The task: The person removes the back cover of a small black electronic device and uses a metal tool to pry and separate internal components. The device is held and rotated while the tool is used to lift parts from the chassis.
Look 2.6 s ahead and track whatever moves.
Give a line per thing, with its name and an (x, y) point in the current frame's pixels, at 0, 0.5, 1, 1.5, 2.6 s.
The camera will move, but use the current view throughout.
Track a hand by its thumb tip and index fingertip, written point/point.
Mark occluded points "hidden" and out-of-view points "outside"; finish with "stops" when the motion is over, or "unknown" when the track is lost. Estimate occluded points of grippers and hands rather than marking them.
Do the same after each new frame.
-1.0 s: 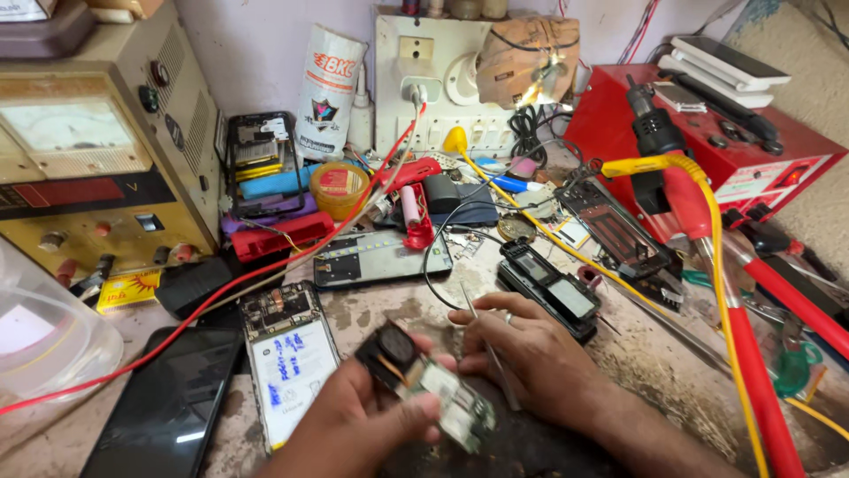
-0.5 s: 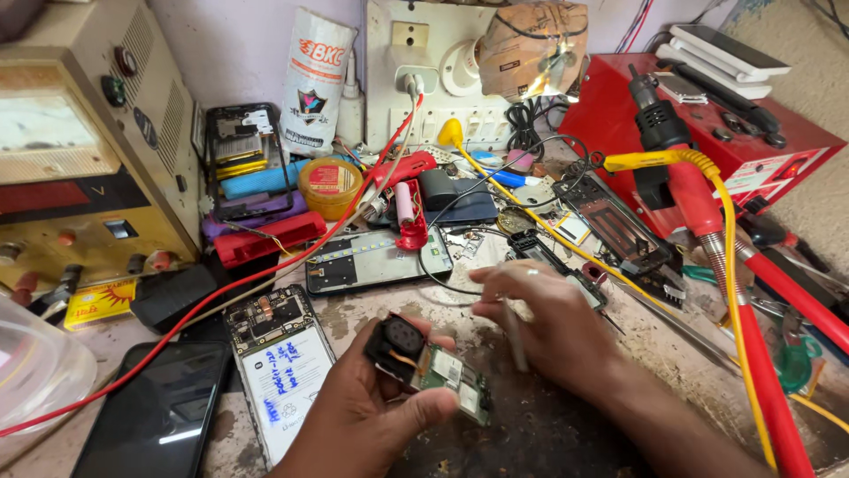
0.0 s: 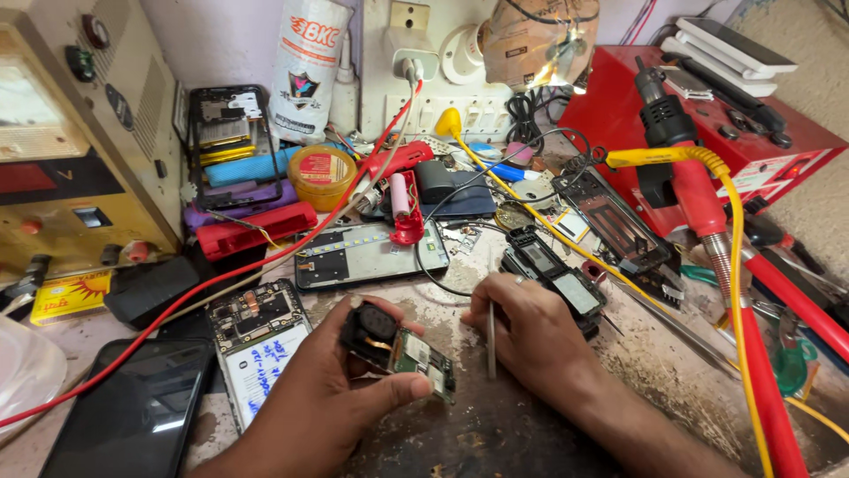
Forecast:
small phone circuit board with black speaker: (398, 348) (404, 356) (411, 364) (441, 357) (518, 316)
metal tweezers: (491, 337) (509, 336) (552, 416) stops
left hand: (422, 391)/(407, 328) (430, 393)/(408, 327) (433, 411)/(404, 341) (439, 378)/(437, 333) (524, 296)/(523, 280)
right hand: (470, 315)/(483, 306) (499, 327)/(496, 315) (494, 415)/(484, 334) (504, 356)/(482, 316) (547, 309)/(547, 256)

